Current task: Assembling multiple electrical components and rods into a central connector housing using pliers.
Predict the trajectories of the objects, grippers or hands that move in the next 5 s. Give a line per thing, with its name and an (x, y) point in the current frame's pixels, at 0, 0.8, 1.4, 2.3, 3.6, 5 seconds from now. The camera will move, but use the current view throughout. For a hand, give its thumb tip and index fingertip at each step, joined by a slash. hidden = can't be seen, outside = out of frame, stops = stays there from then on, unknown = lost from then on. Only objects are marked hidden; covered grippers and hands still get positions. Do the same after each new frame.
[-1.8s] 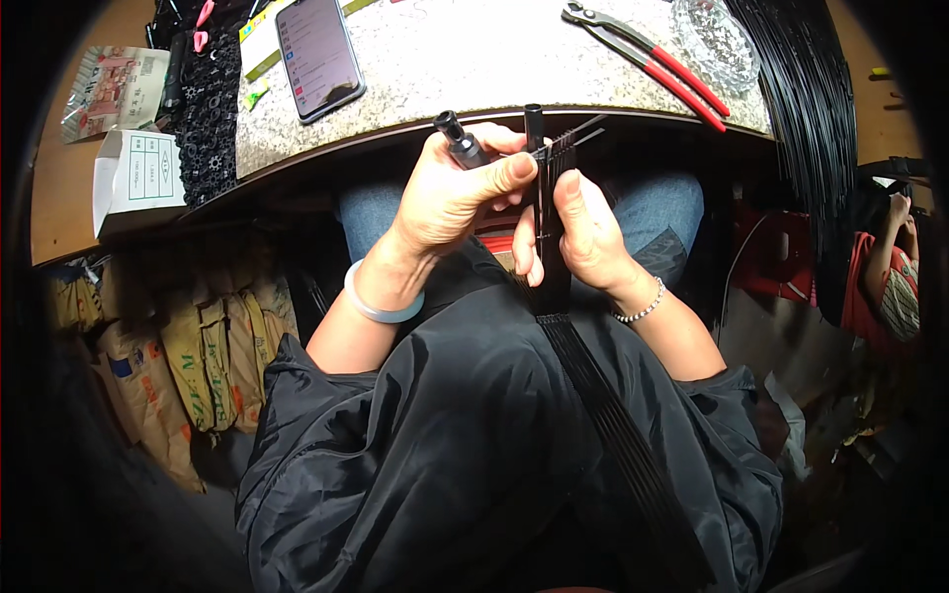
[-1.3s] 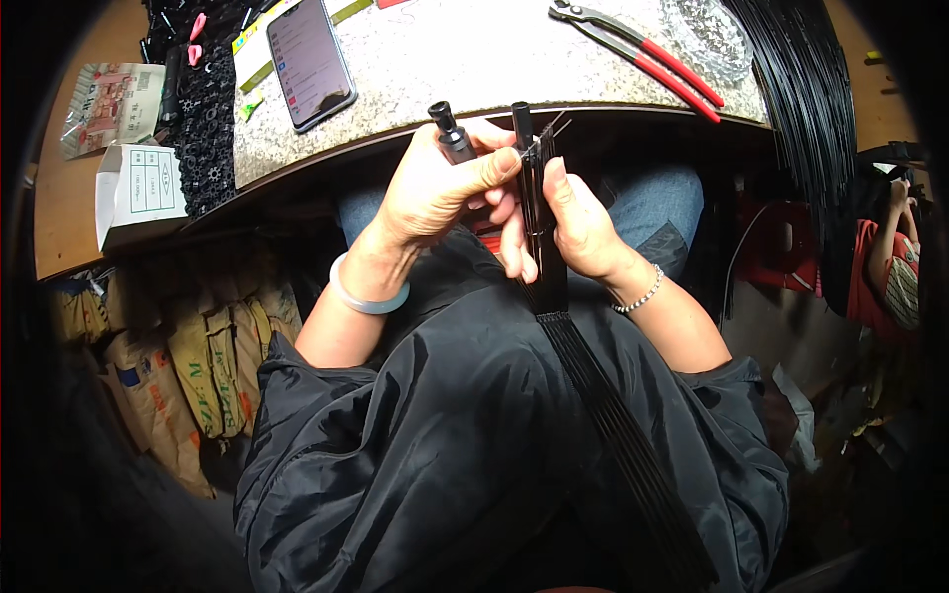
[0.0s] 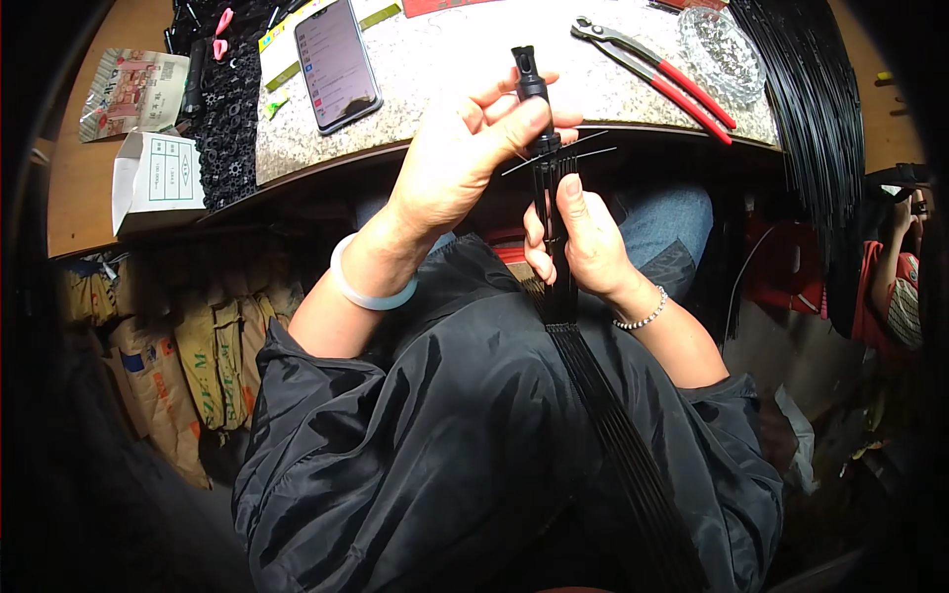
bundle of black umbrella ribs: (571, 348) (576, 348) (577, 347) (568, 347) (552, 111) (496, 157)
black tubular plastic connector: (532, 92) (533, 97) (540, 104) (569, 116) hidden (519, 36)
left hand: (538, 98)/(555, 80) (536, 121)/(570, 123) (538, 129)/(571, 130) (569, 181)/(588, 132) (463, 49)/(517, 40) (523, 92)/(523, 58)
right hand: (571, 170)/(535, 239) (578, 170)/(537, 242) (581, 172)/(541, 242) (602, 181)/(556, 246) (580, 98)/(519, 154) (531, 115)/(516, 107)

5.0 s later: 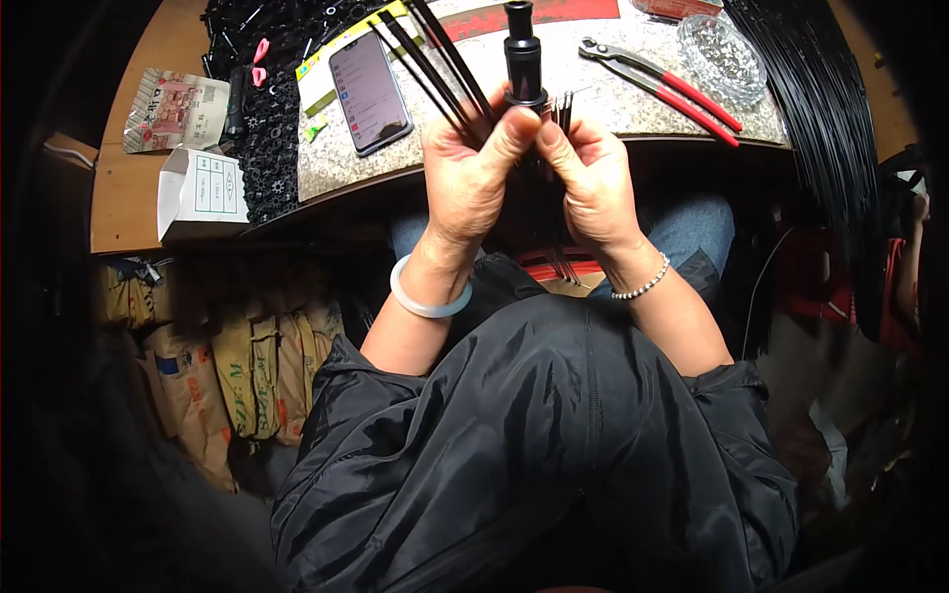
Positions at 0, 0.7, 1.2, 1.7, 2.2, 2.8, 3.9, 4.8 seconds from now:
bundle of black umbrella ribs: (512, 170) (512, 173) (514, 174) (518, 173) (484, 146) (471, 155) (432, 142) (439, 143)
black tubular plastic connector: (523, 62) (505, 65) (500, 71) (504, 73) (447, 57) (460, 80) (399, 71) (418, 70)
red-handled pliers: (660, 83) (660, 83) (660, 83) (660, 83) (660, 83) (660, 83) (647, 78) (577, 185)
left hand: (528, 111)/(528, 82) (530, 112)/(506, 78) (514, 122)/(505, 77) (505, 131)/(503, 81) (394, 97)/(477, 46) (521, 99)/(522, 67) (477, 96)/(484, 72) (491, 100)/(494, 73)
right hand: (541, 132)/(529, 126) (539, 135)/(534, 125) (537, 137)/(529, 126) (545, 126)/(532, 132) (481, 218)/(485, 186) (488, 206)/(546, 66) (677, 107)/(696, 99) (650, 270)/(651, 246)

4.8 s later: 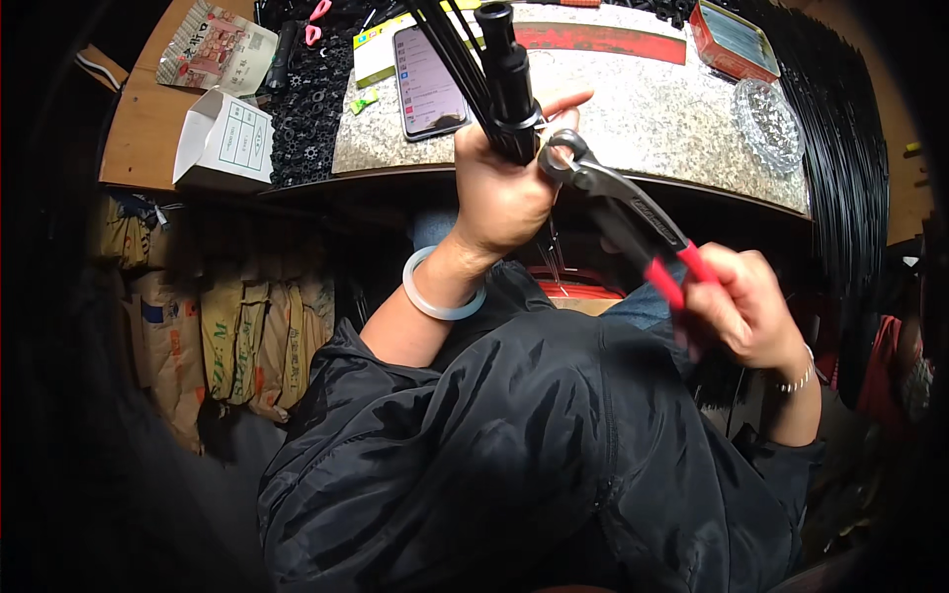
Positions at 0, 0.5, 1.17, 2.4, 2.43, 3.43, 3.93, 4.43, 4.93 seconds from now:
bundle of black umbrella ribs: (512, 148) (513, 156) (525, 162) (544, 158) (546, 158) (506, 143) (521, 145) (523, 152) (526, 167)
black tubular plastic connector: (509, 71) (508, 79) (531, 89) (556, 84) (556, 84) (507, 69) (528, 71) (531, 76) (531, 93)
red-handled pliers: (630, 219) (625, 247) (641, 219) (702, 102) (701, 99) (688, 147) (671, 173) (668, 193) (644, 257)
left hand: (574, 120)/(580, 95) (585, 130)/(594, 101) (584, 143)/(594, 114) (623, 139)/(606, 161) (622, 138)/(609, 158) (569, 108)/(578, 103) (579, 115)/(587, 105) (583, 120)/(594, 112) (595, 129)/(603, 113)
right hand: (683, 312)/(687, 290) (654, 370)/(630, 299) (669, 271)/(648, 209) (616, 193)/(643, 129) (611, 189)/(637, 125) (695, 214)/(703, 181) (711, 232)/(724, 206) (703, 250)/(730, 246) (673, 344)/(662, 305)

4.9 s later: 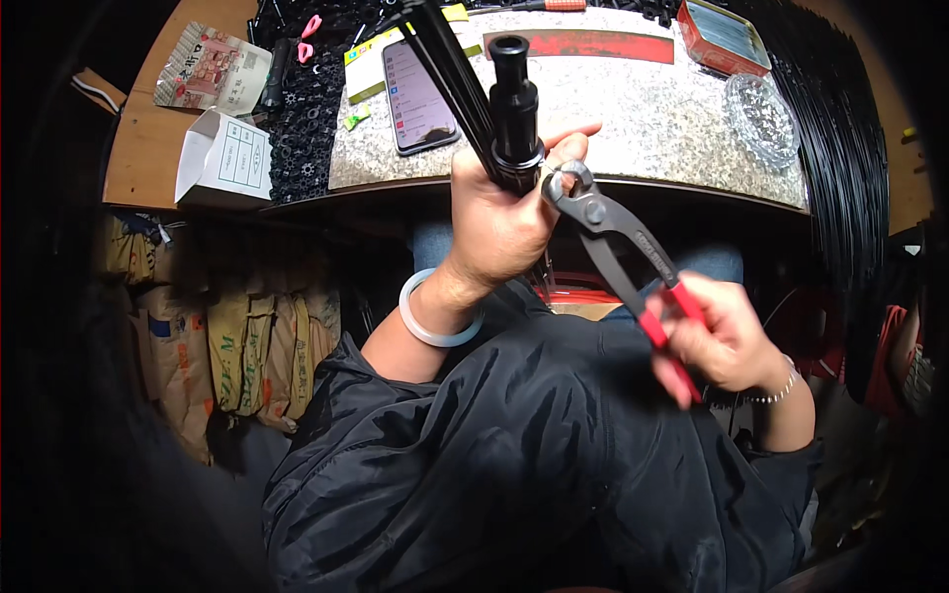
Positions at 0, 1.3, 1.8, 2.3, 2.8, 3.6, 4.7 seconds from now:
bundle of black umbrella ribs: (512, 178) (521, 174) (524, 175) (529, 174) (497, 166) (562, 181) (563, 201)
black tubular plastic connector: (513, 104) (525, 105) (528, 106) (537, 103) (484, 111) (568, 112) (577, 127)
red-handled pliers: (629, 264) (631, 234) (632, 221) (635, 217) (716, 125) (752, 91) (698, 280)
left hand: (577, 137)/(587, 119) (590, 149)/(597, 132) (589, 144)/(592, 130) (591, 145)/(597, 133) (564, 133)/(571, 116) (625, 155)/(636, 136) (631, 180)/(644, 173)
right hand: (666, 349)/(653, 310) (654, 282)/(627, 225) (668, 265)/(645, 199) (654, 260)/(635, 218) (726, 153)/(733, 157) (764, 107)/(776, 116) (664, 168)/(675, 163)

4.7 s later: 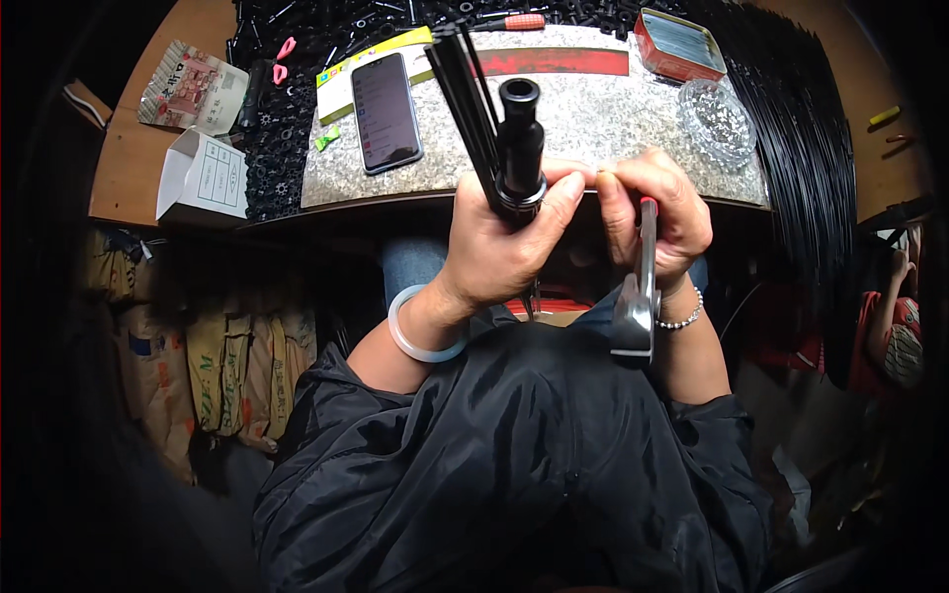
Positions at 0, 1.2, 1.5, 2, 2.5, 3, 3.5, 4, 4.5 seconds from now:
bundle of black umbrella ribs: (510, 211) (502, 200) (498, 196) (472, 175) (466, 164) (461, 163) (410, 169) (633, 260) (624, 222)
black tubular plastic connector: (520, 142) (505, 130) (504, 126) (466, 104) (472, 95) (476, 91) (330, 95) hidden hidden
red-handled pliers: (642, 274) (584, 319) (607, 275) (601, 228) (614, 201) (614, 191) (623, 138) (638, 147) (638, 147)
left hand: (572, 187)/(585, 180) (568, 163)/(583, 151) (561, 181)/(572, 154) (529, 140)/(545, 129) (522, 129)/(535, 121) (521, 118)/(527, 97) (416, 86)/(453, 73) (528, 252)/(571, 279) (287, 189)/(280, 183)
right hand: (604, 173)/(612, 168) (532, 197)/(554, 181) (527, 184)/(545, 164) (602, 273)/(569, 229) (609, 257)/(597, 249) (608, 228)/(627, 220) (617, 181)/(620, 141) (797, 277)/(736, 272) (570, 242)/(578, 236)

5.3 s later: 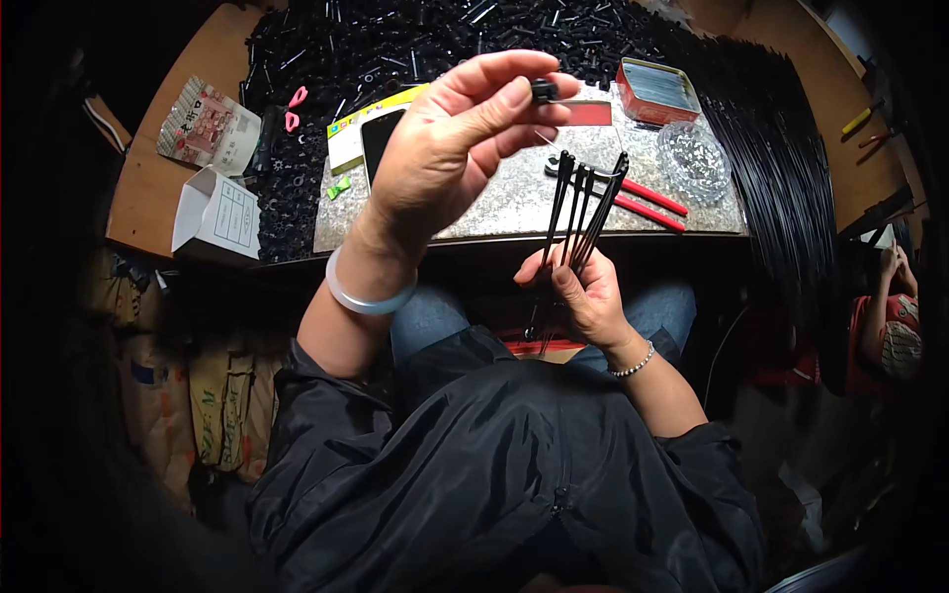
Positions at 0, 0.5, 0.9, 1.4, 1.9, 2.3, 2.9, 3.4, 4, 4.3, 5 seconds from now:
bundle of black umbrella ribs: (566, 249) (572, 247) (572, 247) (581, 246) (590, 249) (589, 250) (594, 257) (587, 257) (584, 265) (584, 274) (581, 273)
small round black notched cap: (543, 90) (592, 127) (599, 143) (611, 167) (617, 166) (617, 174) (603, 168) (591, 162) (592, 178) (596, 188) (591, 189)
left hand: (509, 82)/(549, 61) (564, 114)/(600, 93) (590, 172)/(606, 115) (596, 200)/(610, 143) (599, 198)/(619, 141) (597, 211)/(613, 146) (591, 195)/(618, 139) (590, 189)/(606, 142) (598, 205)/(612, 159) (601, 217)/(621, 166) (596, 216)/(616, 178)
right hand: (554, 272)/(543, 266) (562, 263)/(542, 257) (562, 262)/(541, 257) (620, 220)/(577, 210) (613, 214)/(586, 207) (605, 220)/(572, 206) (587, 219)/(597, 224) (596, 219)/(587, 217) (603, 224)/(599, 182) (600, 247)/(551, 198) (563, 254)/(657, 173)

